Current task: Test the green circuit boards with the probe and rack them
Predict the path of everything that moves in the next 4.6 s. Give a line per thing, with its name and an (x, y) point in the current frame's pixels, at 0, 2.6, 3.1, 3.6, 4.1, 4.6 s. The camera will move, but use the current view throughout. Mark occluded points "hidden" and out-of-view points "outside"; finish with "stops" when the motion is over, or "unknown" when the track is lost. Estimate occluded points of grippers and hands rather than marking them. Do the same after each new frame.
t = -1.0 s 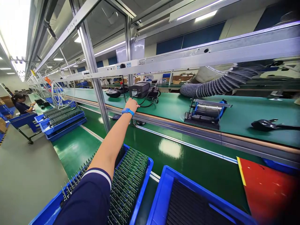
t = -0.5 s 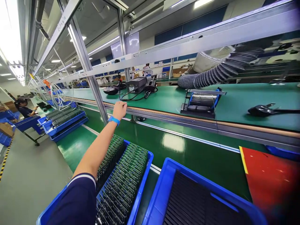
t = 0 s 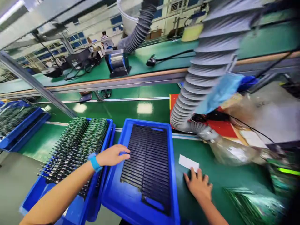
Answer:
bunch of green circuit boards: (253, 206) hidden (139, 130) (132, 131) (133, 127) (133, 125)

